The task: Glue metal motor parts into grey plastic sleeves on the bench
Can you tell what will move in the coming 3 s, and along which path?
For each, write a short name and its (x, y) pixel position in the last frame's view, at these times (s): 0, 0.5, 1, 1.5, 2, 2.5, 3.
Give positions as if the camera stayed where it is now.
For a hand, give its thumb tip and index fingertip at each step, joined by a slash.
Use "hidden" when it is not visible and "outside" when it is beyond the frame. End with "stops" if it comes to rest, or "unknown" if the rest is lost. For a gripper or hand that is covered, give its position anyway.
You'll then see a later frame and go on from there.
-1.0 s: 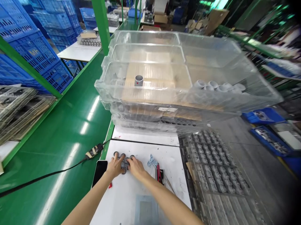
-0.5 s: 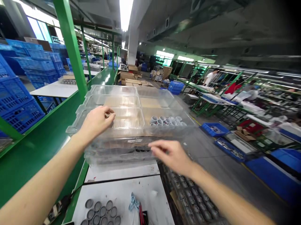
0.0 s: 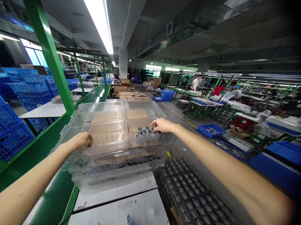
single grey plastic sleeve: (115, 130) (134, 126) hidden hidden hidden hidden hidden
left hand: (95, 138)/(94, 135) (138, 127)/(136, 122) (138, 131)/(137, 127) (140, 132)/(139, 128) (146, 136)/(144, 133) (147, 139)/(144, 136) (146, 140)/(144, 137)
right hand: (151, 129)/(152, 126) (156, 128)/(156, 126) (152, 131)/(152, 128) (150, 132)/(149, 129) (148, 133)/(147, 130) (149, 133)/(149, 130) (148, 134)/(148, 132)

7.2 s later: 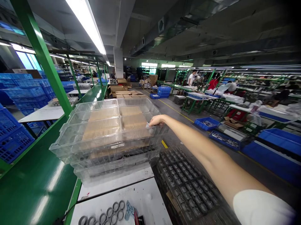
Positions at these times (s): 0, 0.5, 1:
small bunch of grey plastic sleeves: (149, 126) (150, 125) (123, 168)
right hand: (149, 127)/(150, 127) (147, 125)/(149, 124) (128, 180)/(124, 182)

